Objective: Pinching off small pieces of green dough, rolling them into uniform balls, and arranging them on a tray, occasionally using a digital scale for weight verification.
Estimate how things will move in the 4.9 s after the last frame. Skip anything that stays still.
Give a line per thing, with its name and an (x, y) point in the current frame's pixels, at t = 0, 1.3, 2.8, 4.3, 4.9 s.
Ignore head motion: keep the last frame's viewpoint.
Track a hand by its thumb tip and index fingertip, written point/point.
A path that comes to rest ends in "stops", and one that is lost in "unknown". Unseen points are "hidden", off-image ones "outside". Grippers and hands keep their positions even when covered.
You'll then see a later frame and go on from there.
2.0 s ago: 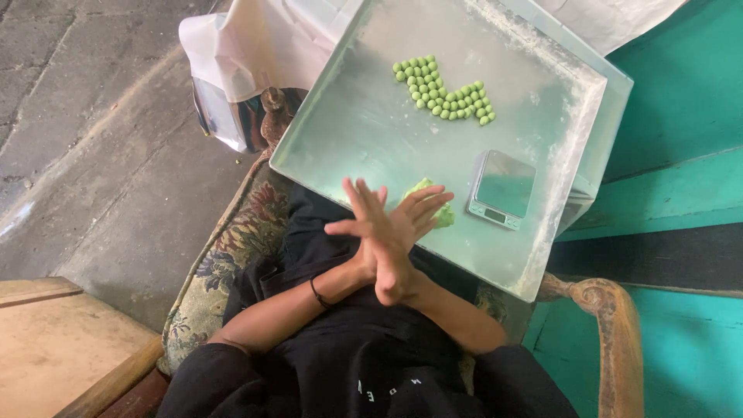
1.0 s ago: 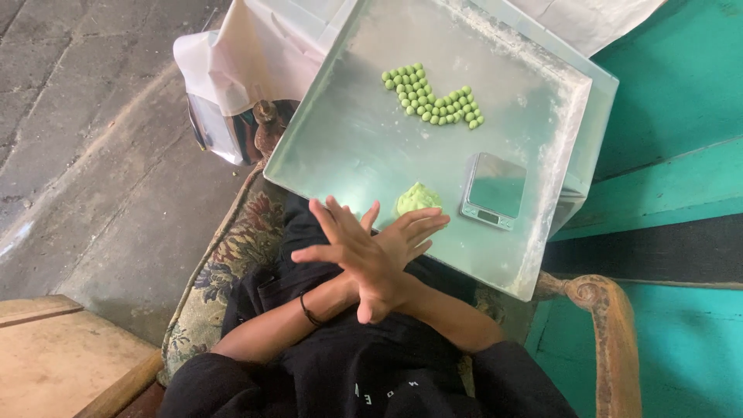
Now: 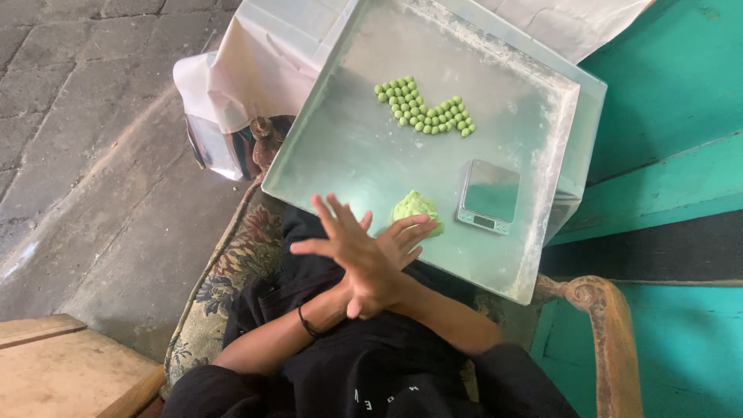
left hand: (357, 211)/(422, 210) (350, 207)/(413, 200) (340, 202)/(399, 192) (346, 200)/(390, 163) (347, 200)/(382, 188)
right hand: (361, 329)/(297, 245) (343, 327)/(301, 247) (327, 335)/(291, 255) (334, 303)/(302, 242) (370, 248)/(371, 235)

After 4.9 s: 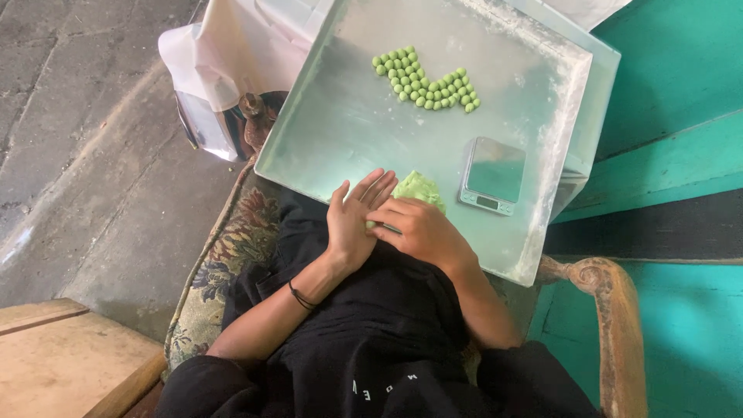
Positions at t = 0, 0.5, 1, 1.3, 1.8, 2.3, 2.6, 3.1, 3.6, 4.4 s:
small green dough ball: (370, 223) (415, 109) (410, 109) (409, 103) stops
left hand: (346, 183)/(382, 170) (345, 179)/(383, 169) (344, 178)/(384, 170) (344, 179)/(385, 170) (349, 179)/(387, 172) (431, 211)/(439, 188) (435, 211)/(441, 189) (438, 202)/(448, 184) (434, 204)/(443, 185) (426, 204)/(433, 187)
right hand: (370, 233)/(372, 220) (410, 116)/(415, 107) (409, 113)/(412, 106) (408, 107)/(413, 102) (431, 165)/(431, 151) (428, 215)/(434, 201) (432, 206)/(435, 203) (440, 200)/(436, 200) (440, 198)/(444, 193) (451, 194)/(452, 188)

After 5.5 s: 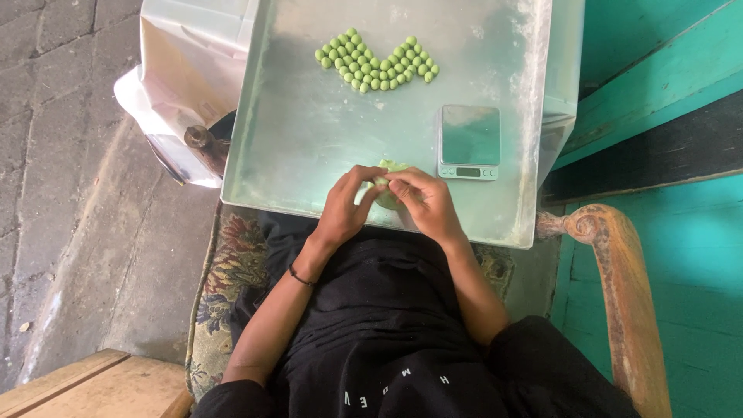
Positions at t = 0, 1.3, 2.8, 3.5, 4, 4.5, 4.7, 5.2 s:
small green dough ball: (381, 181) (393, 185) (385, 187) (389, 197) (380, 186) (383, 190) (382, 184) (375, 183)
right hand: (388, 181)/(382, 175) (403, 187)/(407, 181) (385, 194)/(386, 184) (388, 204)/(394, 196) (385, 186)/(382, 181) (383, 189)/(384, 187) (393, 180)/(398, 177) (400, 182)/(400, 172)

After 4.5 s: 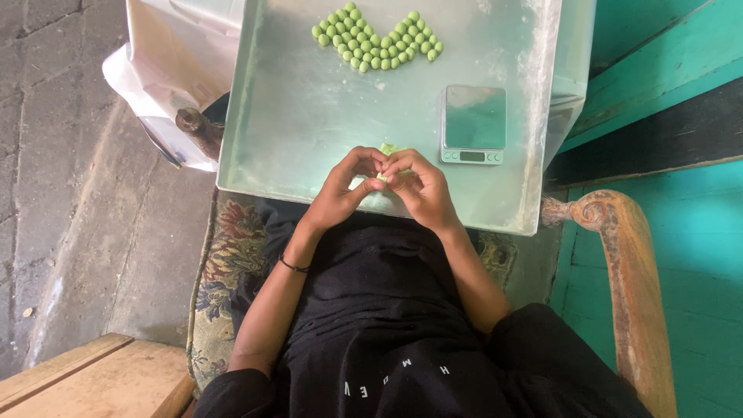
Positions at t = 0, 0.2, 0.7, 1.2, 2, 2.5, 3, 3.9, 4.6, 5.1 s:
small green dough ball: (383, 176) (382, 170) (375, 168) (375, 170) (380, 173) (383, 168) (377, 169) (387, 186) (389, 194) (390, 195)
left hand: (387, 184)/(388, 159) (382, 176)/(388, 163) (379, 173)/(380, 158) (380, 175)/(382, 166) (385, 178)/(385, 167) (382, 175)/(385, 160) (378, 173)/(377, 154) (386, 196)/(383, 170) (391, 198)/(393, 177) (391, 202)/(394, 175)
right hand: (383, 175)/(384, 173) (394, 165)/(399, 163) (400, 168)/(401, 158) (397, 163)/(402, 160) (404, 158)/(408, 165) (417, 152)/(418, 152) (376, 179)/(375, 164) (384, 189)/(388, 177) (391, 193)/(393, 191) (392, 192)/(395, 189)

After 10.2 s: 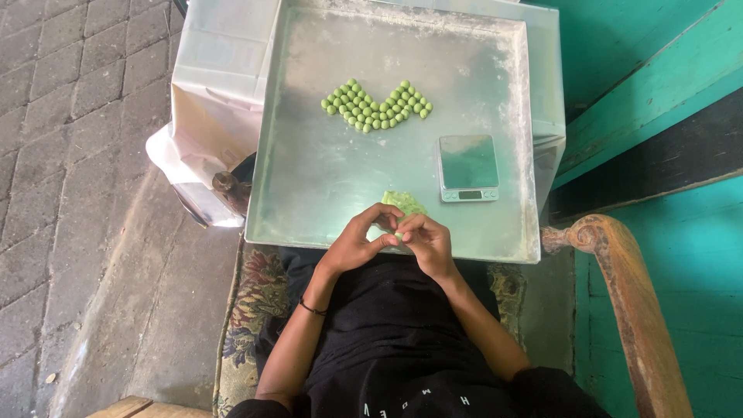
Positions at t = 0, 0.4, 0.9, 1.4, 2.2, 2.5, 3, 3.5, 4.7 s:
small green dough ball: (398, 235) (400, 237) (395, 233) (399, 239) (397, 233) (398, 235) (351, 247) hidden hidden
left hand: (401, 242)/(402, 214) (400, 240)/(401, 213) (400, 237)/(402, 211) (398, 235)/(400, 211) (402, 243)/(402, 212) (398, 242)/(402, 213) (340, 194)/(360, 192) (290, 238)/(355, 213) (315, 286)/(341, 213)
right hand: (402, 232)/(401, 232) (400, 240)/(404, 234) (397, 236)/(398, 231) (400, 237)/(403, 234) (400, 233)/(401, 232) (401, 230)/(401, 232) (351, 262)/(345, 240) (327, 372)/(279, 320) (336, 349)/(286, 285)

